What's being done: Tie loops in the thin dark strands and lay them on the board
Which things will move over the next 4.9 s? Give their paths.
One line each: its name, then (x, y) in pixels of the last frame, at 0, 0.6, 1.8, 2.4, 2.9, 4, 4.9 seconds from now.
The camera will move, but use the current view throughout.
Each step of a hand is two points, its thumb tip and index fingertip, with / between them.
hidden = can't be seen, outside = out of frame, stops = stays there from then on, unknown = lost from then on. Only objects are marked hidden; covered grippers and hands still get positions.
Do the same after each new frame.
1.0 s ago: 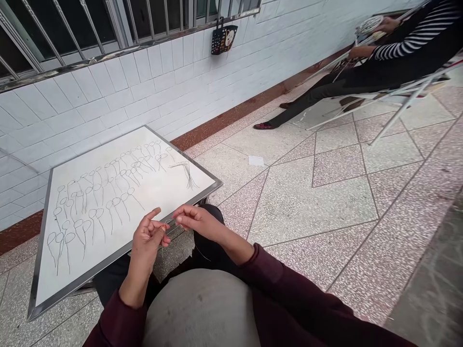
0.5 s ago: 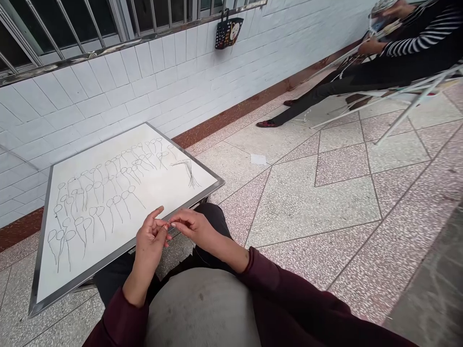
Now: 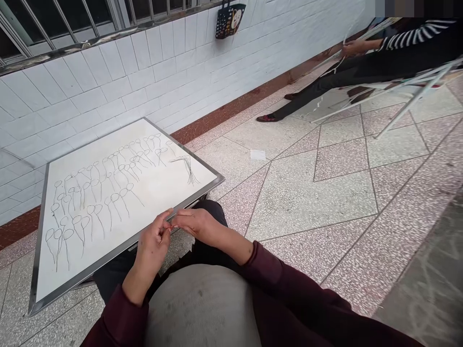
thin dark strand: (170, 223) (170, 223) (163, 225) (165, 223) (165, 224) (161, 230) (166, 230)
left hand: (170, 229)/(172, 211) (169, 225)/(167, 206) (158, 220)/(155, 203) (163, 219)/(157, 203) (165, 220)/(160, 206) (157, 221)/(154, 208) (168, 229)/(164, 211)
right hand: (175, 224)/(173, 229) (175, 222)/(173, 224) (167, 227)/(164, 221) (171, 222)/(167, 222) (176, 226)/(166, 226) (174, 223)/(170, 222) (173, 230)/(168, 232)

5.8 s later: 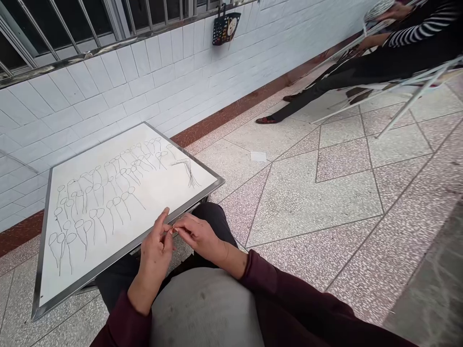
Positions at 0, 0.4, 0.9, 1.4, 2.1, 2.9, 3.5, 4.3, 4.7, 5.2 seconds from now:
thin dark strand: (173, 228) (171, 228) (172, 228) (168, 233) (159, 227) (165, 226) (167, 224) (162, 227) stops
left hand: (171, 230)/(167, 209) (169, 229)/(163, 208) (163, 227)/(156, 209) (160, 235)/(166, 217) (137, 226)/(137, 212) (153, 228)/(153, 213) (162, 225)/(159, 208) stops
right hand: (178, 228)/(175, 230) (177, 228)/(175, 231) (175, 226)/(174, 226) (174, 233)/(169, 235) (177, 224)/(177, 225) (175, 223)/(174, 224) (173, 226)/(169, 223) (165, 231)/(162, 228) (168, 227)/(167, 226) (169, 226)/(170, 228)

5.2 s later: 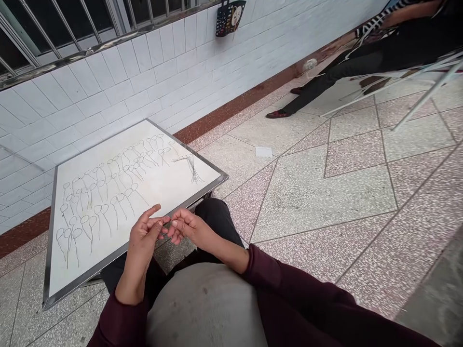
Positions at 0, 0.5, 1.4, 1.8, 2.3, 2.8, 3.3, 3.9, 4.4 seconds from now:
thin dark strand: (167, 223) (166, 225) (165, 229) (165, 229) (163, 230) (162, 229) (162, 231) (159, 232) (158, 236)
left hand: (165, 218)/(160, 206) (166, 218)/(159, 206) (163, 219)/(156, 209) (164, 219)/(156, 208) (157, 219)/(150, 209) (155, 218)/(147, 208) (157, 220)/(151, 209) (151, 219)/(144, 209) (138, 219)/(130, 210)
right hand: (172, 221)/(173, 223) (170, 232)/(167, 228) (169, 232)/(167, 233) (169, 232)/(167, 234) (170, 234)/(169, 239) (170, 236)/(170, 240) (168, 238)/(165, 245) (168, 238)/(166, 247) (178, 244)/(177, 254)

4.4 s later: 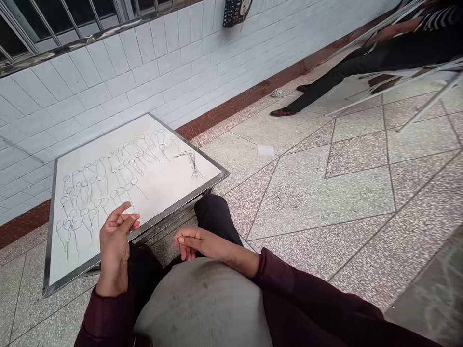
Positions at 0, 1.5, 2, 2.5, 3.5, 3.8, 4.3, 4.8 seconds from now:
thin dark strand: (157, 229) (157, 223) (160, 223) (158, 221) (161, 220) (161, 223) (161, 229) (163, 218)
left hand: (137, 212)/(130, 204) (139, 211)/(132, 205) (142, 211)/(134, 205) (145, 211)/(137, 207) (149, 210)/(142, 205) (146, 212)/(139, 207) (127, 210)/(121, 203) (147, 202)/(144, 195)
right hand: (177, 238)/(176, 247) (179, 230)/(173, 226) (184, 229)/(177, 227) (170, 228)/(170, 223) (172, 221)/(178, 226) (174, 228)/(181, 232) (187, 217)/(186, 221) (172, 214)/(172, 216)

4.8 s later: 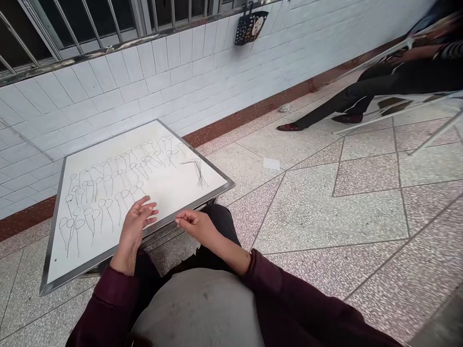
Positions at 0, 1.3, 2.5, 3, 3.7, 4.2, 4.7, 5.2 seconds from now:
thin dark strand: hidden hidden (196, 169) (151, 207) (162, 221) (163, 228) stops
left hand: (153, 206)/(149, 199) (156, 219)/(153, 219) (159, 228)/(161, 224) (158, 228)/(160, 223) (151, 210)/(147, 203) (150, 212)/(146, 206) (165, 226)/(156, 213) (162, 228)/(152, 217)
right hand: (176, 221)/(176, 222) (198, 170)/(197, 171) (196, 171)/(197, 167) (151, 204)/(154, 201) (167, 219)/(170, 223) (170, 233)/(172, 234) (164, 221)/(163, 220) (160, 224)/(163, 225)

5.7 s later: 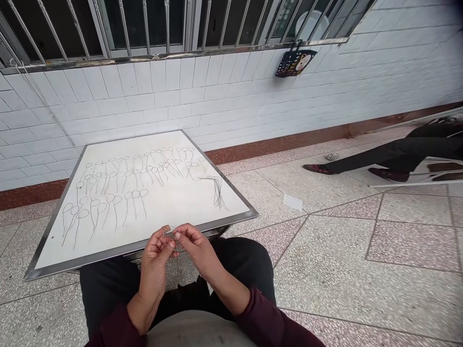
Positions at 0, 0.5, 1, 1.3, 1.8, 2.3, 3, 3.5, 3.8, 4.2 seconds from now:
thin dark strand: (174, 237) (175, 235) (173, 238) (177, 240) (181, 239) (189, 236) (185, 242) (193, 235) (195, 240) (192, 240)
left hand: (172, 240)/(167, 227) (170, 241)/(173, 228) (172, 248)/(172, 226) (172, 249)/(174, 228) (168, 257)/(173, 235) (186, 237)/(188, 223) (179, 250)/(181, 231) (176, 240)/(172, 216) (189, 240)/(186, 219) (186, 239)/(182, 217)
right hand: (175, 233)/(174, 234) (181, 231)/(177, 233) (180, 236)/(174, 235) (183, 239)/(177, 239) (197, 238)/(189, 238) (197, 239)/(187, 235) (197, 241)/(189, 240) (209, 234)/(201, 232) (201, 241)/(194, 235) (198, 242)/(194, 239)

